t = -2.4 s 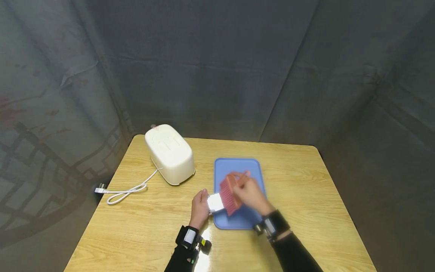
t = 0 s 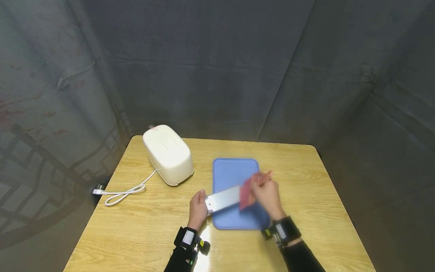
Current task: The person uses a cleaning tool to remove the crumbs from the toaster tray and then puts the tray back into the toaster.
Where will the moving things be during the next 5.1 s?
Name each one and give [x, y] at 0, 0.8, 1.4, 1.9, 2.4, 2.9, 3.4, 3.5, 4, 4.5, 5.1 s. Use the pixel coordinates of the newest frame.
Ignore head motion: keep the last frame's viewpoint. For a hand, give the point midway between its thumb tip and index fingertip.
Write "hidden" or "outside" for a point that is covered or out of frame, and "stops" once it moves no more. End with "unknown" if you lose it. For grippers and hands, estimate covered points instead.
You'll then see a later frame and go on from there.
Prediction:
pink hand brush: [251, 189] [254, 191] [255, 192] [256, 193] [258, 192] [272, 183] [287, 181] [288, 181] [284, 186] [285, 191] [286, 197]
right hand: [256, 179] [259, 182] [260, 183] [260, 184] [264, 181] [278, 175] [294, 185] [297, 186] [293, 188] unknown

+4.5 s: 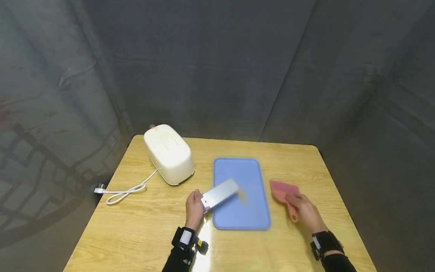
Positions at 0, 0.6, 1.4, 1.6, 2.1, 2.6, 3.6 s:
silver metal crumb tray: [220, 194] [220, 192] [220, 189] [221, 187] [220, 183] [219, 181] [215, 188]
pink hand brush: [286, 192] [287, 198] [290, 201] stops
left hand: [201, 196] [202, 195] [205, 194] [208, 194] [213, 196] [216, 198] [176, 172]

